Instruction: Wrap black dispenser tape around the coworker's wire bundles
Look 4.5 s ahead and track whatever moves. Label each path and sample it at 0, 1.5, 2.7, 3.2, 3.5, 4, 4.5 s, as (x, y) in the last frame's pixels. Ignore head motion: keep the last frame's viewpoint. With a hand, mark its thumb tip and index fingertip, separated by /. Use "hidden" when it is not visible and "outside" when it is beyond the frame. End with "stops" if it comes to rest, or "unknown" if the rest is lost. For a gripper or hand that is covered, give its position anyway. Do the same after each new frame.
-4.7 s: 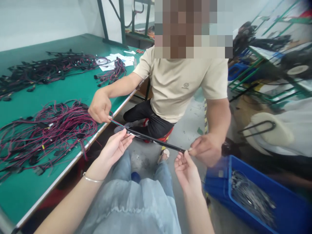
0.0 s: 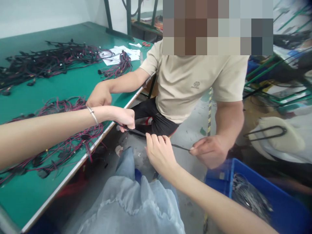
wire bundle with black tape wrap: (140, 133) (134, 134) (153, 140) (164, 144) (163, 145) (165, 142) (163, 142)
right hand: (149, 144)/(148, 135) (128, 142)/(137, 147) (185, 148)/(186, 148) (195, 151)/(194, 151) (197, 154)/(197, 153) (195, 151)/(192, 145) (195, 161)/(193, 156)

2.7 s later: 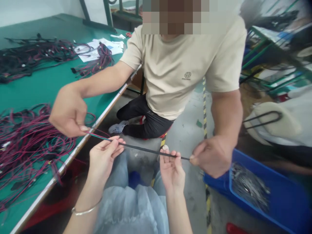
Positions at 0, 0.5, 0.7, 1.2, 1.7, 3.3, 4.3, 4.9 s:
wire bundle with black tape wrap: (140, 148) (153, 151) (152, 152) (153, 150) (151, 150) (151, 150) (164, 157) outside
left hand: (119, 140)/(118, 137) (143, 145)/(138, 142) (138, 143)/(132, 141) (143, 142)/(139, 140) unknown
right hand: (177, 156)/(178, 154) (189, 158)/(189, 158) (193, 160)/(193, 159) (189, 160)/(186, 151) (191, 170)/(188, 162) (200, 168)/(192, 159) (157, 131)/(157, 139) outside

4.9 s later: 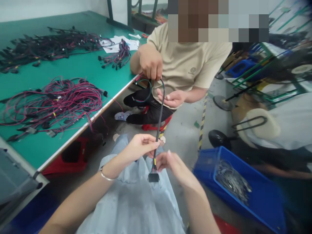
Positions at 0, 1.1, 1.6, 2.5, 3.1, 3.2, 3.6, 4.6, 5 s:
wire bundle with black tape wrap: (159, 129) (164, 136) (161, 133) (161, 135) (163, 132) (163, 131) (163, 127) (161, 85) (161, 85)
left hand: (163, 144)/(161, 143) (169, 146)/(166, 145) (166, 130)/(165, 133) (168, 144)/(164, 145) (171, 145)/(165, 149) (170, 145)/(165, 149) (166, 144)/(166, 143) (126, 158)/(122, 151) (119, 161)/(117, 155)
right hand: (163, 146)/(152, 159) (158, 165)/(153, 173) (157, 159)/(153, 166) (158, 156)/(153, 162) (165, 153)/(159, 151) (165, 152)/(160, 151) (167, 148)/(162, 148) (157, 158)/(157, 155) unknown

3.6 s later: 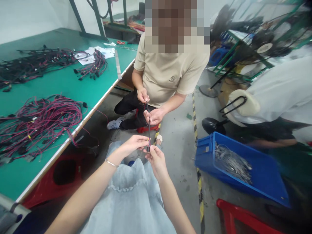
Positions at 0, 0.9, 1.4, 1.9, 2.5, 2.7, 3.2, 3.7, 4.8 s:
wire bundle with black tape wrap: (149, 127) (139, 87) (139, 87) hidden hidden hidden hidden hidden hidden
left hand: (149, 143)/(151, 141) (118, 166)/(115, 159) (111, 171)/(109, 165) unknown
right hand: (150, 146)/(148, 147) (151, 159)/(151, 156) unknown

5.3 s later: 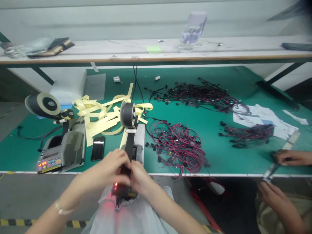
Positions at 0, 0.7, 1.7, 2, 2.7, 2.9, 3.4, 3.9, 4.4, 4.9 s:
left hand: (129, 176)/(128, 165) (124, 176)/(124, 179) (129, 122)/(136, 101) (130, 122)/(136, 103) stops
right hand: (122, 164)/(121, 164) (129, 180)/(130, 186) (135, 115)/(134, 112) (135, 114)/(134, 113) (135, 115)/(135, 113) (135, 114)/(134, 116) (133, 113)/(134, 117) (134, 113)/(134, 116) (134, 114)/(135, 116) (141, 119)/(141, 122)

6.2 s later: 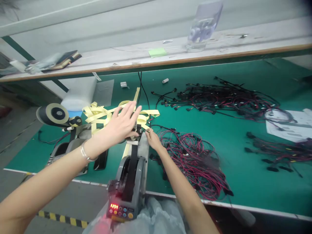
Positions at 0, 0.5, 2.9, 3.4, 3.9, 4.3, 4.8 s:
left hand: (137, 131)/(142, 112) (140, 133)/(144, 128) (151, 133)/(152, 131) (119, 212)/(125, 201) (124, 195)/(128, 187) (128, 185)/(127, 183) (126, 189)/(126, 188)
right hand: (145, 131)/(144, 130) (141, 132)/(141, 128) (140, 142)/(141, 138) (134, 131)/(134, 123) (133, 131)/(134, 124) (140, 140)/(142, 129) (152, 178)/(149, 172)

